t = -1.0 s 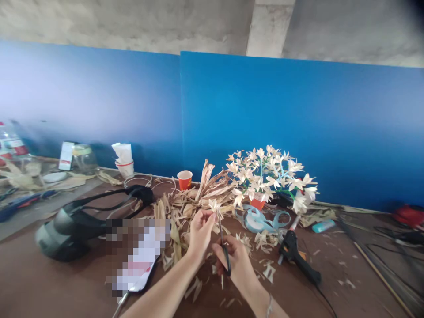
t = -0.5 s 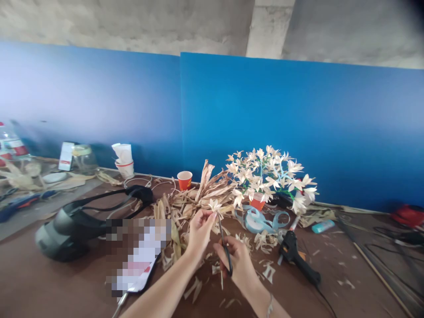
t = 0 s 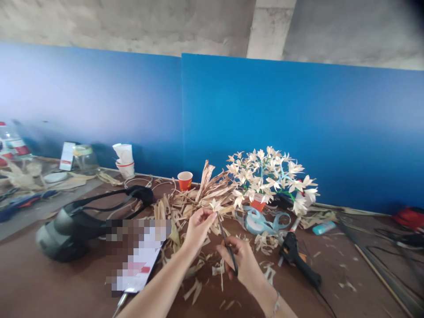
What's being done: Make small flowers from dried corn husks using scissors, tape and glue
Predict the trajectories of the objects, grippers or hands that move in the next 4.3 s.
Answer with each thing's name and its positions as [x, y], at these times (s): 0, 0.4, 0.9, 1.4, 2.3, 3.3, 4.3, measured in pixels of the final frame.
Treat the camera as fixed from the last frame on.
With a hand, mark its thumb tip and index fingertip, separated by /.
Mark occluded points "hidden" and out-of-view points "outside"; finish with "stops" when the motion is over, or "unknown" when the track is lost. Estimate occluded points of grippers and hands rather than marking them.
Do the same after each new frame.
small corn husk flower: [216, 206] [215, 206] [215, 207] [216, 209] [210, 206] stops
left hand: [216, 214]/[214, 217] [216, 213]/[213, 217] [216, 215]/[212, 218] [217, 216]/[212, 219] [210, 214]/[208, 216] [206, 209]/[204, 211] [208, 210]/[206, 212]
right hand: [214, 247]/[221, 253] [216, 247]/[222, 253] [217, 247]/[222, 252] [218, 246]/[223, 253] [215, 245]/[221, 250] [214, 255]/[220, 258] [219, 256]/[223, 258]

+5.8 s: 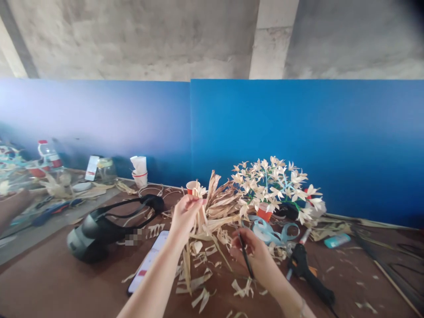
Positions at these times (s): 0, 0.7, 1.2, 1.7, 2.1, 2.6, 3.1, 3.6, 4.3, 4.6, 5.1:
black-handled scissors: [244, 252] [241, 235] [247, 243] [252, 241] [248, 243] [229, 260] [233, 249] [232, 250] [233, 248] [234, 247] [244, 243]
small corn husk flower: [199, 191] [215, 208] [218, 216] [224, 225] [214, 212] [192, 203] [213, 213] [211, 212] [213, 214] [214, 214] [227, 225]
dried corn husk piece: [201, 217] [226, 226] [231, 235] [232, 241] [227, 224] [201, 210] [221, 220] [220, 220] [221, 223] [222, 226] [224, 242]
left hand: [204, 199]/[200, 201] [216, 216]/[213, 218] [220, 224]/[216, 225] [224, 231]/[221, 230] [215, 218]/[212, 220] [196, 211]/[193, 212] [218, 221]/[215, 224] [216, 221]/[213, 224] [216, 223]/[214, 224] [217, 223]/[215, 224] [226, 233]/[220, 234]
right hand: [232, 249]/[233, 238] [238, 228]/[239, 221] [238, 237]/[242, 229] [246, 237]/[248, 228] [241, 236]/[244, 228] [218, 262]/[220, 265] [224, 246]/[225, 249] [220, 245]/[226, 252] [221, 244]/[228, 251] [224, 242]/[229, 251] [232, 240]/[236, 235]

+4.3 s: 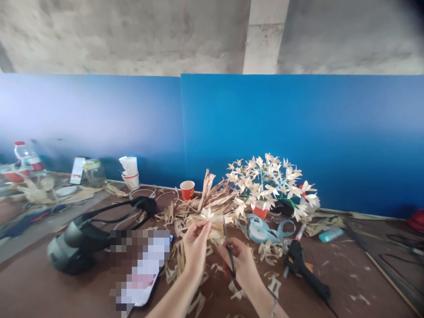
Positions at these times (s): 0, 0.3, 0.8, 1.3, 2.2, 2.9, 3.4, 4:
black-handled scissors: [229, 249] [230, 248] [240, 244] [238, 241] [243, 241] [222, 258] [225, 255] [225, 255]
small corn husk flower: [207, 215] [209, 215] [222, 226] [220, 221] [222, 221] [201, 208] [211, 212] [210, 212]
dried corn husk piece: [216, 224] [217, 227] [220, 244] [228, 231] [225, 234] [206, 220] [219, 222] [218, 222]
left hand: [211, 224]/[209, 225] [212, 224]/[210, 225] [222, 234]/[216, 236] [220, 229]/[216, 232] [225, 230]/[222, 233] [205, 217]/[202, 218] [213, 221]/[211, 224] [212, 219]/[209, 221]
right hand: [217, 246]/[224, 253] [219, 244]/[225, 252] [228, 242]/[231, 236] [240, 245]/[238, 232] [230, 239]/[236, 234] [213, 260]/[213, 268] [213, 257]/[217, 263] [213, 258]/[219, 266]

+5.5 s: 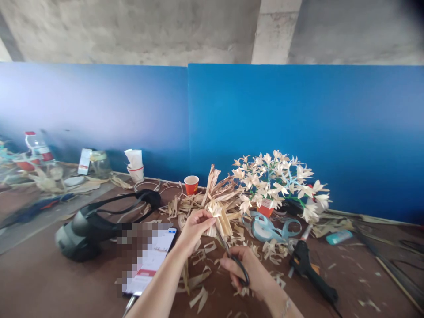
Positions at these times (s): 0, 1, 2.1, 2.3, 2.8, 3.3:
right hand: [220, 259]/[226, 268] [218, 268]/[223, 271] [217, 263]/[224, 268] stops

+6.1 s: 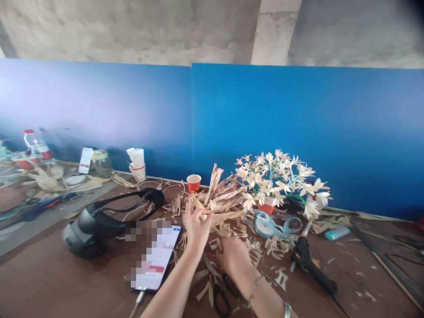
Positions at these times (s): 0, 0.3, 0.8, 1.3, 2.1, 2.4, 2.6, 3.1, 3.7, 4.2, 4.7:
small corn husk flower: hidden [217, 205] [237, 221] [240, 224] [242, 224] [245, 230] [246, 230] [245, 226] [232, 215] [230, 215] [236, 221]
black hot glue gun: [305, 260] [305, 260] [305, 260] [305, 260] [305, 260] [305, 260] [305, 260] [305, 260] [303, 253] [305, 253] [259, 245]
right hand: [223, 249]/[222, 251] [223, 243]/[223, 247] [237, 239]/[246, 247] [238, 237]/[242, 243] [238, 235]/[236, 240] [239, 236]/[235, 236] [240, 236]/[238, 239] [243, 238]/[243, 246] [309, 262]/[308, 254] [308, 261]/[311, 257] [257, 247]/[256, 249]

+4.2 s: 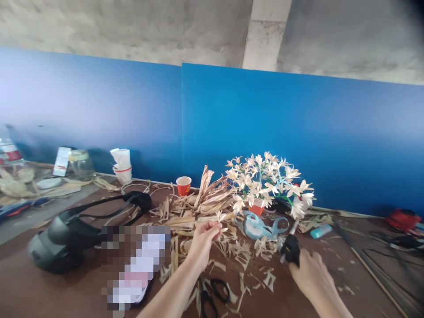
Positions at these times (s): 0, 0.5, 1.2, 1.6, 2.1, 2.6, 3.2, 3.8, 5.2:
small corn husk flower: [220, 217] [226, 223] [229, 226] [229, 225] [229, 226] [229, 226] [229, 226] [230, 228] [233, 225]
black hot glue gun: [291, 252] [248, 247] [246, 247] [246, 247] [245, 247] [245, 246] [244, 247] [258, 239] [292, 263]
left hand: [222, 224]/[219, 230] [227, 230]/[224, 235] [230, 232]/[225, 238] [230, 232]/[225, 238] [230, 232]/[225, 238] [230, 232]/[226, 237] [230, 233]/[226, 237] [230, 235]/[227, 239] [228, 232]/[227, 236]
right hand: [295, 260]/[297, 256] [246, 250]/[245, 252] [246, 251]/[244, 249] [247, 251]/[244, 249] [247, 252]/[245, 249] [248, 252]/[244, 250] [247, 252]/[244, 250] [259, 247]/[257, 245] [238, 236]/[241, 237]

